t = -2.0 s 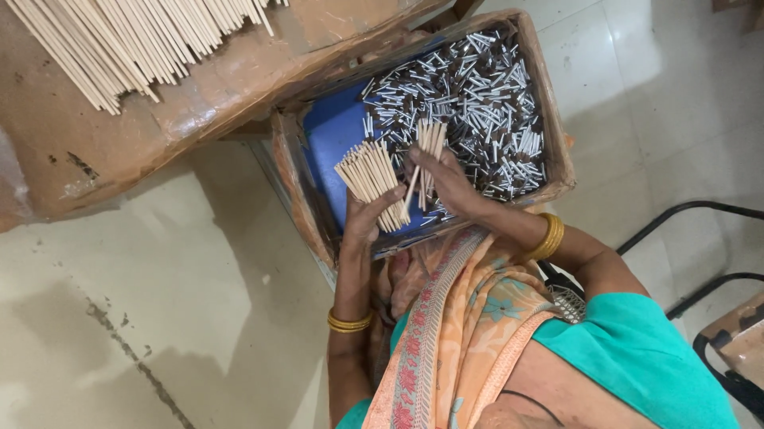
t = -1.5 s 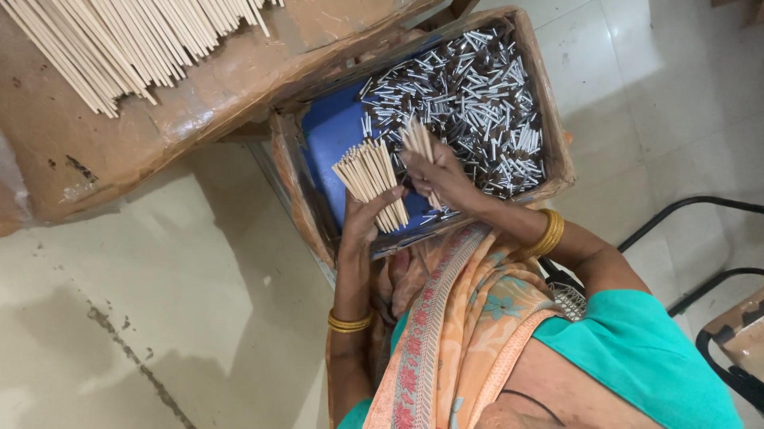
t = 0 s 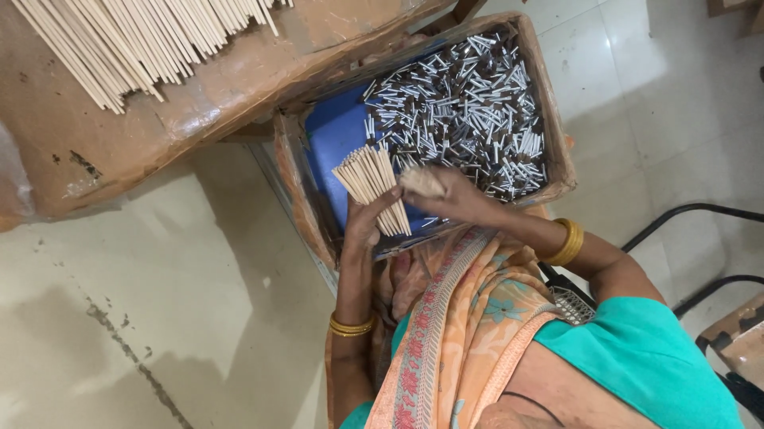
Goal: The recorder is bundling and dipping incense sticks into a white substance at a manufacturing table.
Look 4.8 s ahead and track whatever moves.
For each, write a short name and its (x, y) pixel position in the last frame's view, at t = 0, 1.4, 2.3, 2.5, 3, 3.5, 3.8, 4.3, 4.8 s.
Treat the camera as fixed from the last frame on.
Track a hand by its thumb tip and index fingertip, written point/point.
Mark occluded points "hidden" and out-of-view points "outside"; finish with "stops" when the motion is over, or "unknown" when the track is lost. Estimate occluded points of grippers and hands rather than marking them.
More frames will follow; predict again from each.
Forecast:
bundle of wooden sticks: (423, 184) (442, 164) (428, 212) (432, 161) (425, 164) (436, 175) (428, 215) (431, 182) (438, 174)
left hand: (396, 193)/(385, 174) (401, 196)/(391, 179) (392, 190)/(385, 176) (404, 194)/(394, 177) (406, 198)/(400, 181) (402, 195)/(398, 180) (398, 198)/(392, 181) (404, 196)/(396, 177) (405, 191)/(397, 176)
right hand: (415, 192)/(412, 187) (429, 161)/(424, 165) (413, 212)/(402, 205) (409, 183)/(420, 165) (406, 185)/(411, 179) (424, 182)/(421, 182) (430, 214)/(405, 205) (416, 189)/(416, 179) (428, 191)/(429, 189)

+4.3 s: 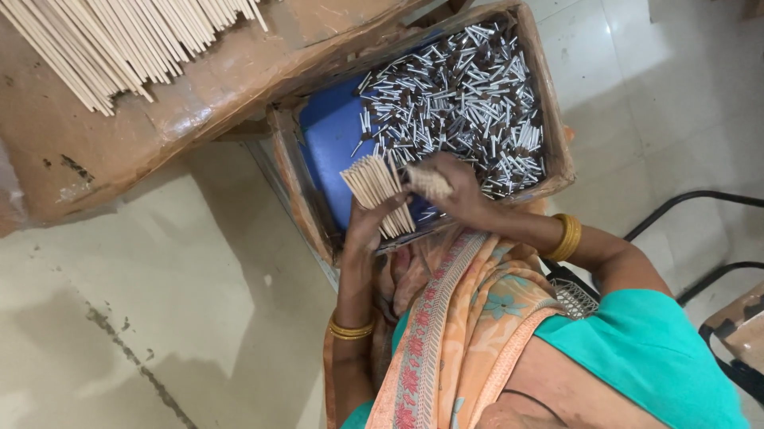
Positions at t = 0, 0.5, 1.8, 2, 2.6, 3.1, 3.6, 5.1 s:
bundle of wooden sticks: (429, 182) (435, 174) (423, 217) (429, 216) (431, 157) (425, 218) (424, 213) (422, 220)
right hand: (413, 189)/(414, 179) (425, 191)/(426, 189) (432, 223)/(400, 211) (415, 205)/(401, 204) (410, 165)/(414, 149) (427, 214)/(398, 205) (425, 215)/(403, 207) (437, 215)/(404, 212)

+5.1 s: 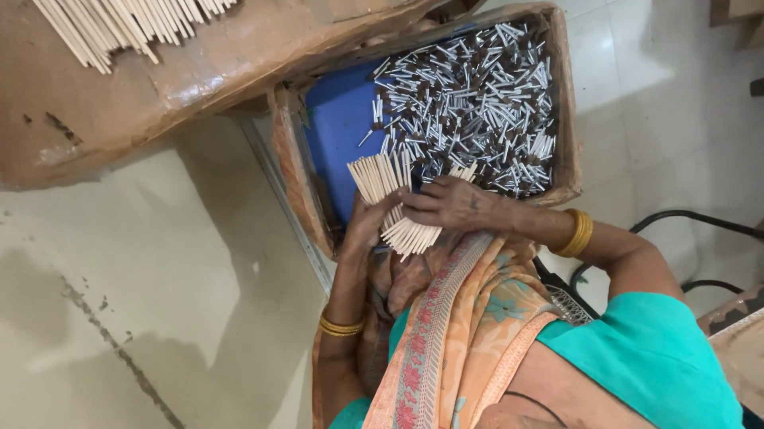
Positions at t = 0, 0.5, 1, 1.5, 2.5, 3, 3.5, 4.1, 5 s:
bundle of wooden sticks: (380, 187) (387, 193) (380, 195) (378, 191) (377, 192) (368, 193) (381, 202) stops
bundle of wooden sticks: (424, 218) (430, 165) (452, 159) (425, 220) (428, 225) (419, 214) (430, 162) (426, 216) (427, 211)
left hand: (400, 191)/(398, 179) (412, 194)/(408, 180) (400, 194)/(401, 182) (399, 195)/(397, 185) (396, 203)/(397, 173) stops
right hand: (438, 214)/(407, 208) (412, 181)/(415, 175) (439, 175)/(443, 156) (440, 231)/(405, 211) (423, 208)/(416, 197) (423, 216)/(399, 200) (414, 184)/(414, 177) (413, 215)/(410, 195) (423, 217)/(421, 191)

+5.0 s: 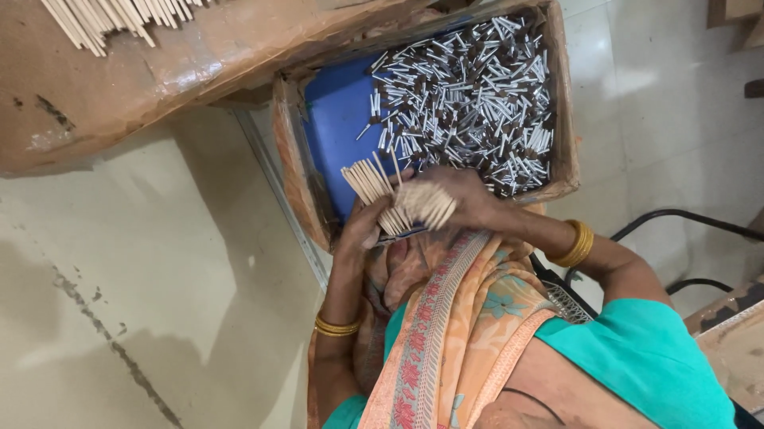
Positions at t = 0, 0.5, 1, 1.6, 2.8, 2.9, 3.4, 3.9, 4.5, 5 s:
bundle of wooden sticks: (426, 204) (429, 206) (438, 159) (422, 215) (422, 164) (416, 165) (451, 174) (422, 214) (426, 164) (436, 177)
right hand: (422, 209)/(421, 183) (436, 203)/(413, 198) (421, 178)/(425, 168) (427, 218)/(401, 201) (410, 187)/(410, 171) (405, 187)/(406, 171) (433, 199)/(441, 175) (428, 216)/(406, 204) (410, 183)/(411, 153) (429, 194)/(426, 156)

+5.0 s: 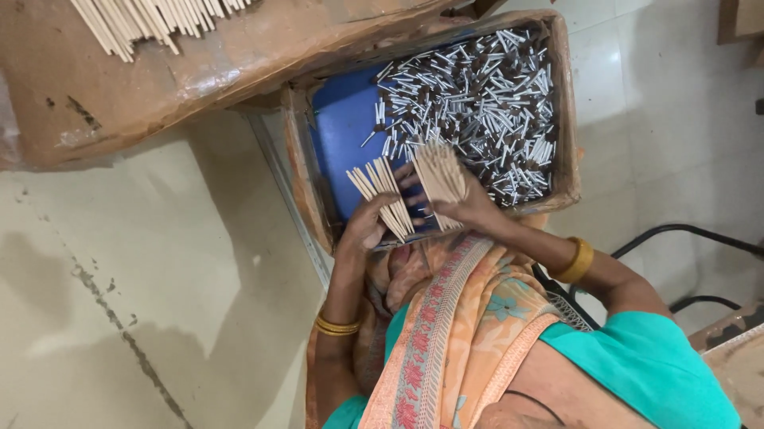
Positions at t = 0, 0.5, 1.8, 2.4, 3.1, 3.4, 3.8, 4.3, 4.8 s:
bundle of wooden sticks: (383, 197) (374, 190) (390, 198) (391, 184) (400, 177) (400, 175) (407, 180) (408, 160) hidden
bundle of wooden sticks: (441, 181) (418, 220) (407, 163) (456, 179) (435, 213) (435, 214) (447, 159) (427, 227) (454, 188)
left hand: (399, 196)/(409, 166) (396, 189)/(411, 167) (400, 200)/(403, 177) (396, 178)/(405, 161) (411, 205)/(419, 181) (410, 203)/(420, 180) (419, 195)/(423, 161) (419, 171)/(440, 156) outside
right hand: (434, 198)/(430, 161) (424, 217)/(409, 201) (401, 188)/(406, 155) (440, 209)/(447, 182) (443, 198)/(418, 194) (442, 202)/(421, 201) (428, 192)/(429, 168) (428, 220)/(412, 207) (436, 208)/(447, 183)

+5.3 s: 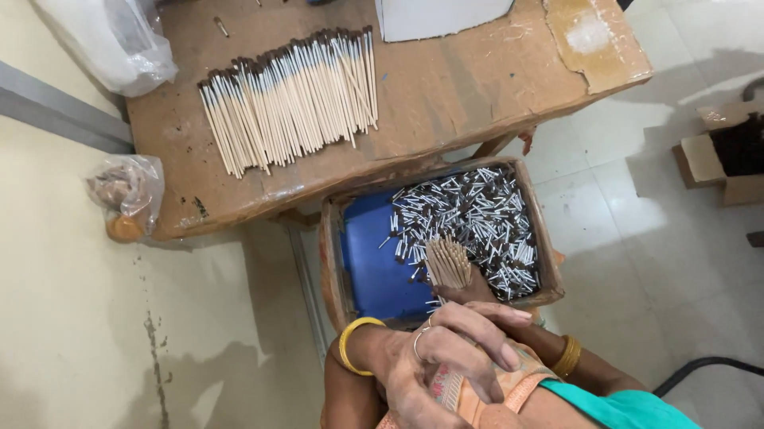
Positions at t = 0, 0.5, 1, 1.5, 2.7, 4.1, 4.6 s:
bundle of wooden sticks: (449, 265) (449, 266) (470, 248) (445, 79) (442, 87) (526, 69) (519, 79)
left hand: outside/(460, 428) (448, 348)/(457, 333) (425, 304)/(421, 296) (476, 105)/(447, 58) (468, 99)/(450, 54) outside (452, 8)/outside
right hand: (433, 281)/(438, 260) (440, 291)/(444, 266) (454, 270)/(456, 246) (432, 114)/(430, 81) (425, 133)/(420, 92) (499, 61)/(512, 60) (492, 69)/(505, 70)

